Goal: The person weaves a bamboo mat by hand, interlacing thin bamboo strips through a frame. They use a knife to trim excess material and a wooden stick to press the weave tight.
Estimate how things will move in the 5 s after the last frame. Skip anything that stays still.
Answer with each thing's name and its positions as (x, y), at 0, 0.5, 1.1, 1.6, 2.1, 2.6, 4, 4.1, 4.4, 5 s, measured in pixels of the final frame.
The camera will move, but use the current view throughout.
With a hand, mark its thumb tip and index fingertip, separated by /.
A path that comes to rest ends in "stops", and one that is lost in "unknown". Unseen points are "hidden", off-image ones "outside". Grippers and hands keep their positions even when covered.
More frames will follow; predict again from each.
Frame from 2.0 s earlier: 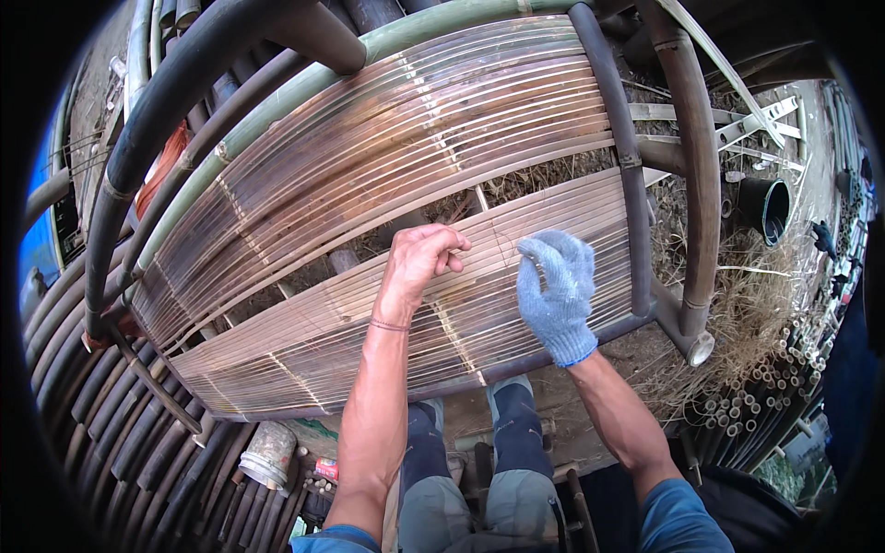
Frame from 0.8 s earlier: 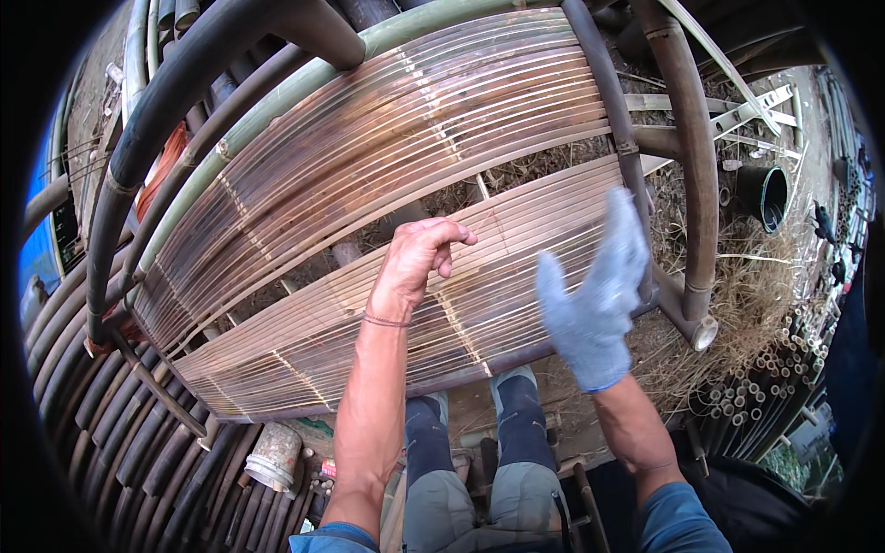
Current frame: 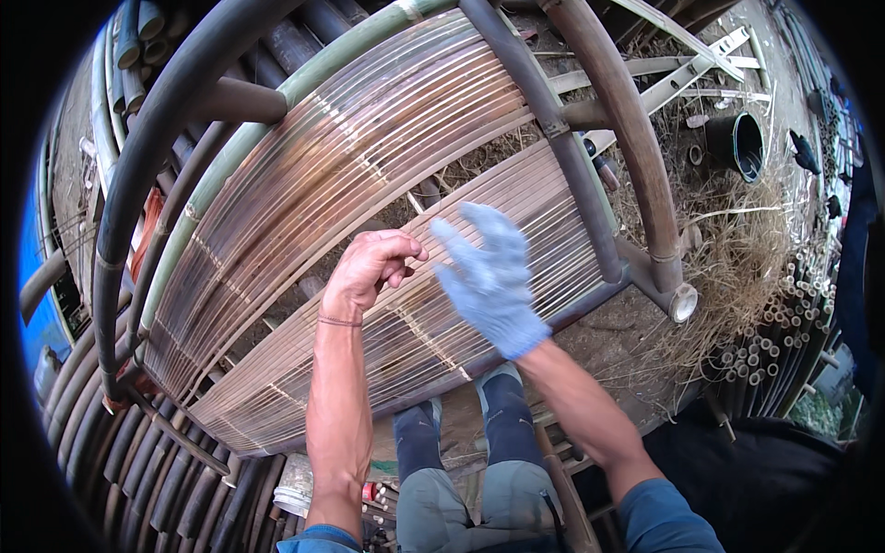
thin reddish binding wire: (431, 254) (436, 242) (430, 239) (429, 239) (429, 239) (429, 239) (430, 222) (427, 222) (435, 227) (444, 209)
left hand: (411, 246)/(417, 251) (394, 193)/(386, 191) (412, 226)/(412, 234) (424, 241)/(406, 210) (431, 238)/(421, 216) (430, 230)/(425, 218) (401, 231)/(401, 206) (400, 232)/(401, 207) (419, 230)/(416, 192) (446, 213)/(446, 208)
right hand: (453, 269)/(452, 231) (749, 450)/(745, 456) (692, 391)/(702, 369) (444, 201)/(449, 181) (476, 238)/(477, 230) (468, 168)/(474, 184) (422, 202)/(436, 205) (421, 203)/(433, 206) (449, 227)/(449, 227) (457, 211)/(452, 190)

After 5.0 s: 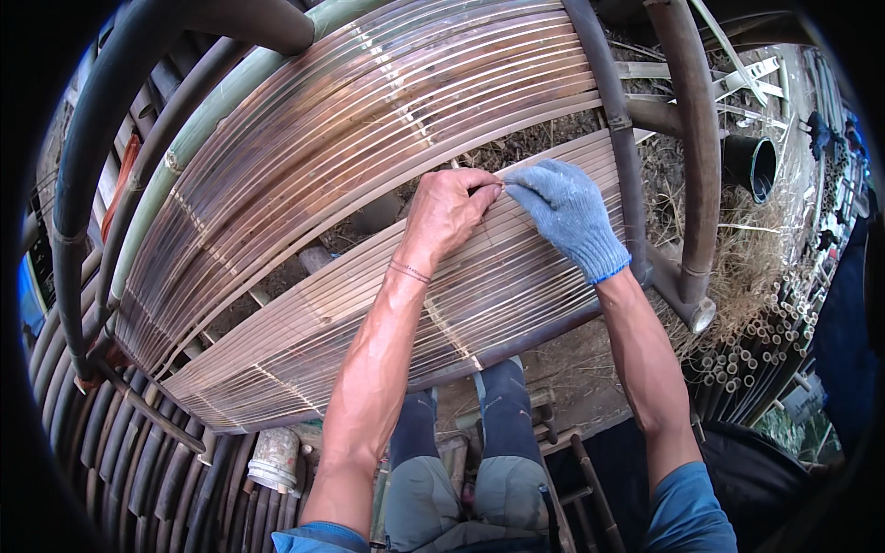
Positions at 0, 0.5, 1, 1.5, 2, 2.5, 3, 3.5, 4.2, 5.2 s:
thin reddish binding wire: (501, 185) (481, 191) (489, 191) (478, 191) (474, 190) (477, 183) (472, 182) (484, 203) (478, 220) (478, 220)
left hand: (497, 189)/(495, 183) (476, 184)/(480, 189) (476, 196)/(478, 195) (473, 194)/(476, 199) (468, 196)/(469, 196) (471, 188)/(470, 183) (466, 185)/(464, 185) (473, 194)/(473, 186) (451, 202)/(442, 192) (485, 218)/(455, 181)
right hand: (515, 190)/(512, 166) (498, 195)/(504, 195) (506, 185)/(488, 161) (480, 200)/(485, 191) (479, 197)/(482, 191) (479, 191)/(486, 187) (478, 190)/(479, 183) (522, 169)/(529, 167) (628, 358)/(634, 333) (548, 202)/(553, 196)

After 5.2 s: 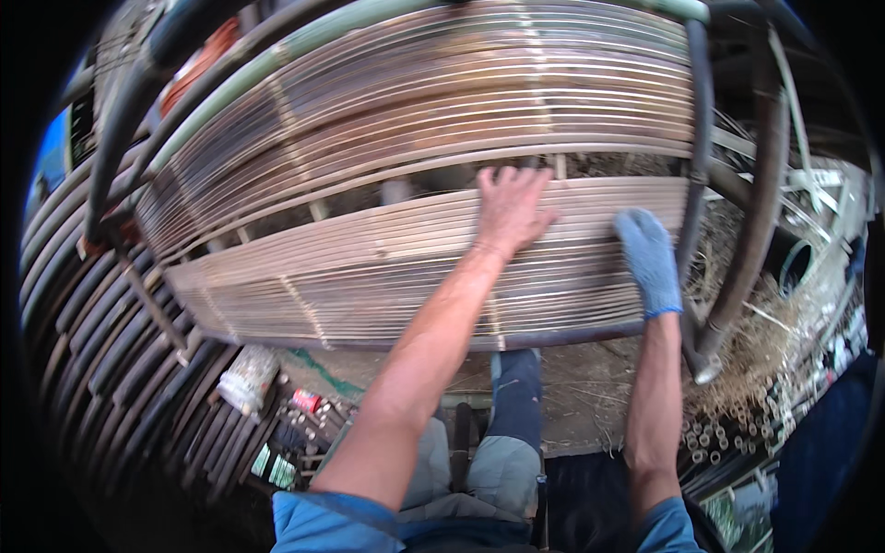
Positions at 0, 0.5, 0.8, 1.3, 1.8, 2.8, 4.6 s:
left hand: (561, 214)/(546, 171) (554, 188)/(544, 180) (563, 184)/(553, 185) (559, 182)/(549, 185) (551, 181)/(542, 184) (552, 180)/(543, 184) (514, 224)/(506, 193)
right hand: (622, 221)/(625, 218) (581, 195)/(589, 200) (591, 193)/(597, 200) (598, 201)/(593, 212) (599, 176)/(603, 170) (598, 170)/(597, 167) (658, 347)/(669, 341)

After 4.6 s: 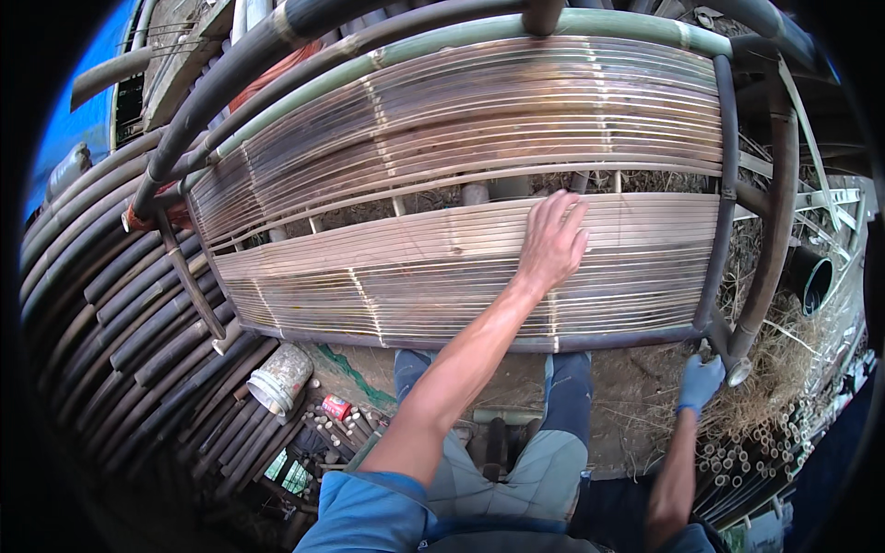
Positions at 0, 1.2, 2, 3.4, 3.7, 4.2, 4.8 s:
long thin bamboo strip: hidden hidden (431, 208) (457, 205) (443, 207) (436, 212) (464, 203)
left hand: (580, 230)/(575, 203) (385, 269)/(381, 234) (377, 216)/(375, 217) (399, 212)/(393, 203) (391, 216)/(390, 217) (388, 220)/(389, 216) (395, 219)/(395, 215)
right hand: (696, 355)/(706, 349) (553, 381)/(560, 383) (462, 299)/(468, 292) (525, 184)/(528, 191) stops

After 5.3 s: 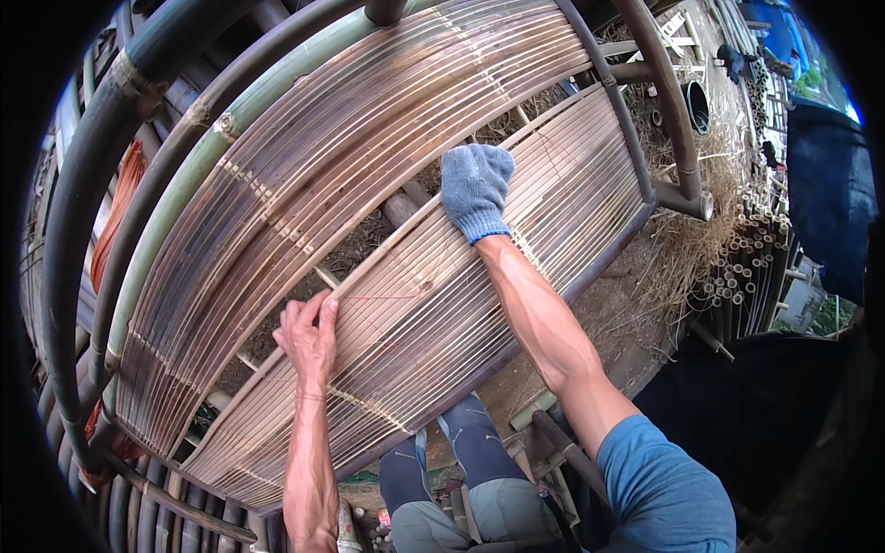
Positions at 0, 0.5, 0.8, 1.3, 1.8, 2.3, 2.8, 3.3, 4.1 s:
large knife with wooden handle: hidden hidden hidden (692, 145) (660, 104) (676, 159) (690, 240) (689, 347) (780, 290)
long thin bamboo strip: (391, 241) (368, 252) (411, 192) (411, 192) (411, 192) (411, 192) (411, 192) (341, 284) (668, 236)
left hand: (333, 304)/(324, 299) (349, 309)/(315, 287) (315, 312)/(284, 279) (637, 166)/(630, 141) (679, 146)/(676, 148) (695, 143)/(691, 141) (514, 155)/(484, 148) (508, 148)/(492, 154) (712, 227)/(691, 235)
right hand: (451, 167)/(456, 173) (523, 365)/(519, 367) (547, 505)/(549, 504) (562, 453)/(558, 450) (605, 137)/(609, 127) (637, 174)/(639, 173) (702, 363)/(702, 373) (685, 371)/(685, 375) (698, 322)/(696, 328)

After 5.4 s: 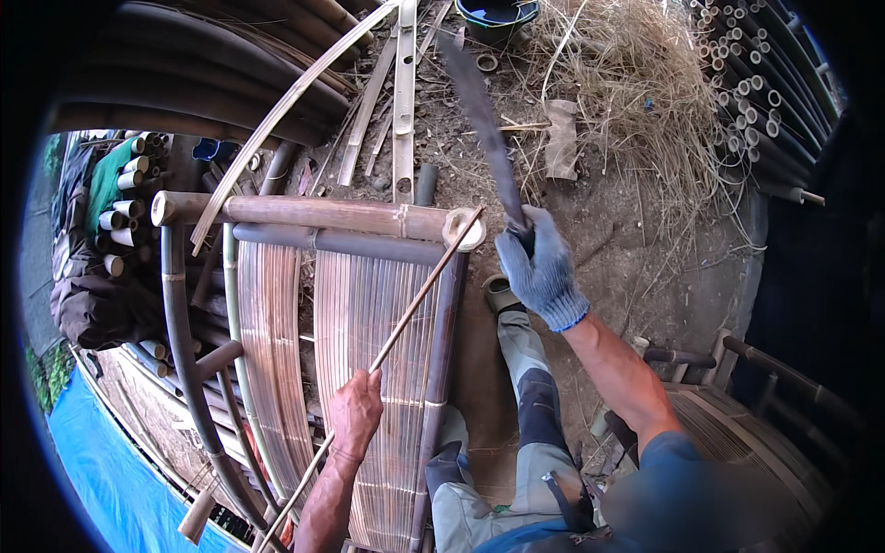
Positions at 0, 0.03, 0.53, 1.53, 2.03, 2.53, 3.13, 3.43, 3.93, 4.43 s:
large knife with wooden handle: (491, 145) (508, 148) (488, 195) (469, 179) (546, 224) (273, 260) (250, 254) (250, 254) (250, 254) hidden
long thin bamboo strip: (376, 365) (377, 367) (373, 363) (375, 368) (385, 391) (383, 447) (363, 380) (362, 361) (354, 421) (370, 467)
left hand: (378, 371)/(367, 390) (379, 371)/(367, 390) (373, 362)/(364, 390) (367, 357)/(364, 398) (364, 389)/(371, 413) (350, 470)/(355, 483) (327, 389)/(334, 404) (323, 362)/(332, 378) (338, 446)/(327, 450) (349, 501)/(356, 515)
right hand: (497, 236)/(515, 226) (498, 239)/(514, 227) (515, 244)/(530, 235) (498, 248)/(515, 227) (545, 264)/(557, 238) (304, 275)/(295, 260) (311, 304)/(313, 293) (320, 275)/(326, 271) (318, 275)/(320, 268) (334, 432)/(328, 429)

